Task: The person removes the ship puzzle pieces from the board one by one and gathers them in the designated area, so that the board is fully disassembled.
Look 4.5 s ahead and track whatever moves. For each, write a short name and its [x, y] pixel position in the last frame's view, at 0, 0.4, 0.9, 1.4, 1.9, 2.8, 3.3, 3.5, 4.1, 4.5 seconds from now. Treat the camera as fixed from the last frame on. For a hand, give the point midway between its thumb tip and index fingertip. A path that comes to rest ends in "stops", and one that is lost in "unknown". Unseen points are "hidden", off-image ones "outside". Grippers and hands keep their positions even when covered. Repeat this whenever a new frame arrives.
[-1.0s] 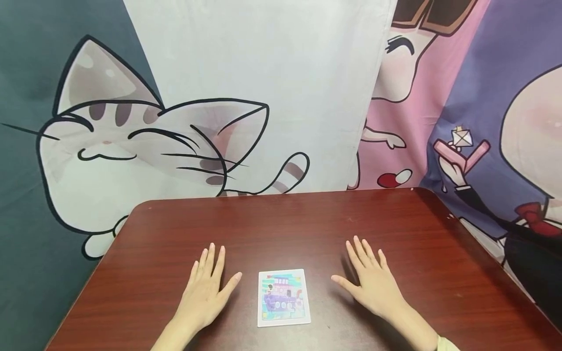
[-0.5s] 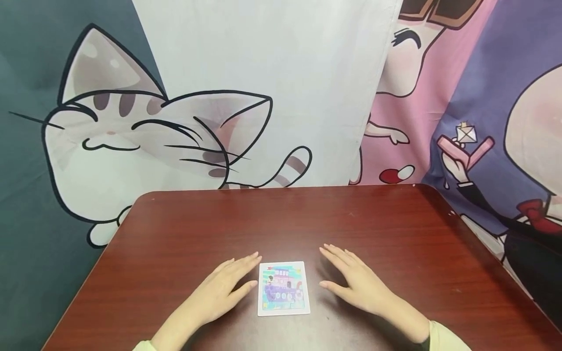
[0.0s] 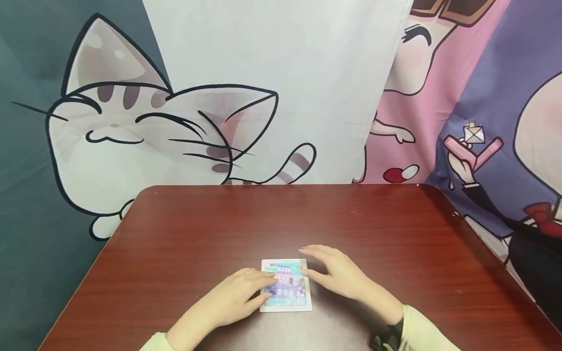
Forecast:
teal corner puzzle piece with red spot: [271, 268] [271, 268] [271, 268] [271, 268] [269, 267] [268, 267] [270, 267] [270, 267] [271, 264] [281, 261]
left hand: [272, 291] [277, 300] [280, 304] [279, 306] [281, 306] [279, 313] [282, 308] stops
right hand: [301, 264] [280, 264] [270, 270] [269, 272] [270, 270] [269, 271] [269, 270] [269, 271] [267, 263] [280, 261]

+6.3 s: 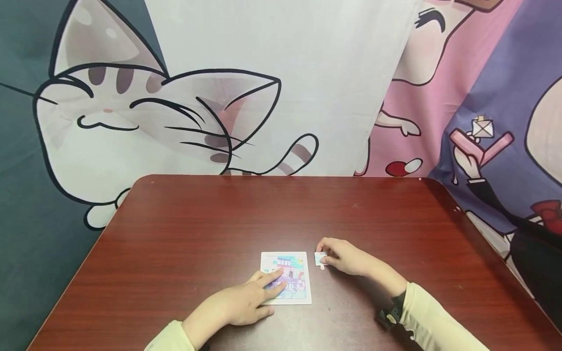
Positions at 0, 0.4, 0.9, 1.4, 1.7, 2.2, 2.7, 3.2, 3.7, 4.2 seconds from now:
right hand: [320, 260] [320, 259] [319, 260] [322, 259] [322, 257] [302, 255] [283, 258] [273, 263] [274, 265] [276, 267]

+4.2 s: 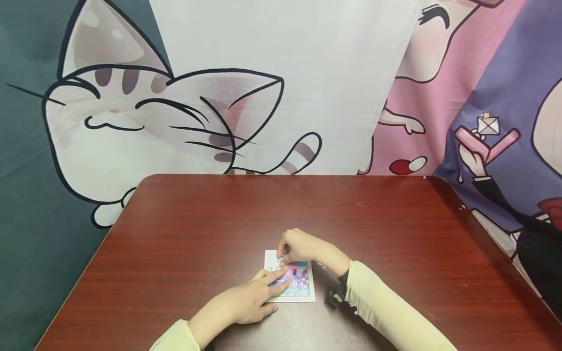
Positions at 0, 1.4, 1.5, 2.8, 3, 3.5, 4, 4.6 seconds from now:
blue and pink edge puzzle piece with ship windows: [285, 258] [286, 257] [285, 257] [287, 258] [287, 256] [298, 250] [319, 245] [337, 254]
left hand: [283, 299] [295, 291] stops
right hand: [280, 265] [281, 264] [281, 264] [284, 259] [285, 257] [297, 250] [320, 247] [336, 255]

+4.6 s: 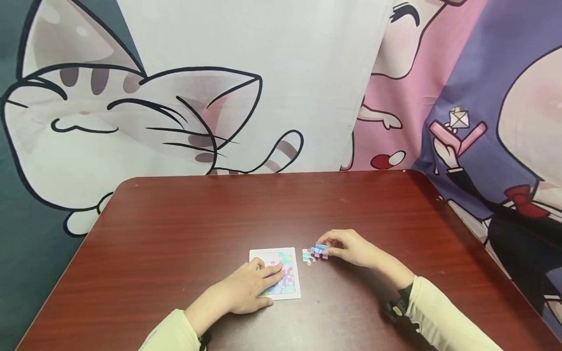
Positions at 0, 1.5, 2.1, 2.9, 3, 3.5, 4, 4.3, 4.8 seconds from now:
right hand: [320, 251] [332, 253] [331, 253] [332, 251] [332, 250] [331, 249] [304, 252] [293, 262] [283, 262]

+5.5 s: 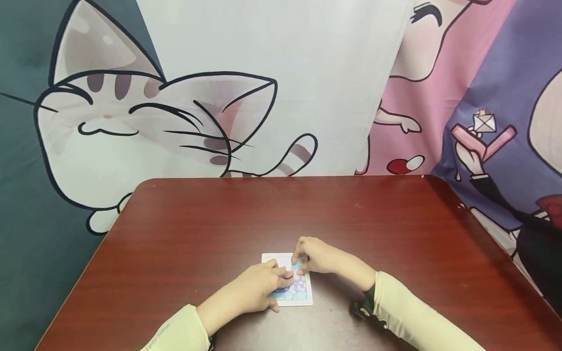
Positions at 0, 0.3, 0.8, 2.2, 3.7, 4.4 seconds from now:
light blue corner puzzle piece with yellow spot: [299, 263] [298, 263] [299, 262] [296, 261] [323, 266] [352, 265]
right hand: [296, 271] [296, 271] [295, 272] [293, 267] [323, 269] [350, 268]

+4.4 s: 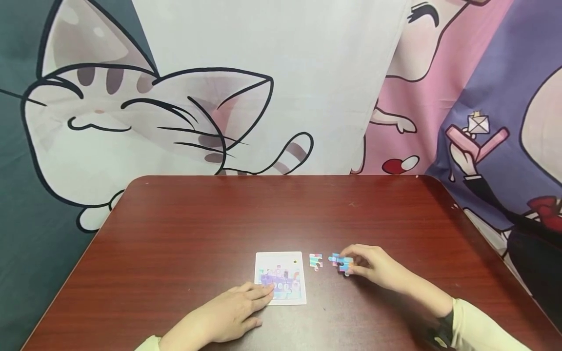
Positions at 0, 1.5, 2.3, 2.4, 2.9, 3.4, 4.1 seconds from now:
light blue corner puzzle piece with yellow spot: [346, 264] [367, 258] [362, 260] stops
right hand: [344, 267] [364, 262] [362, 263] [362, 263] [364, 259] [356, 256] [317, 256]

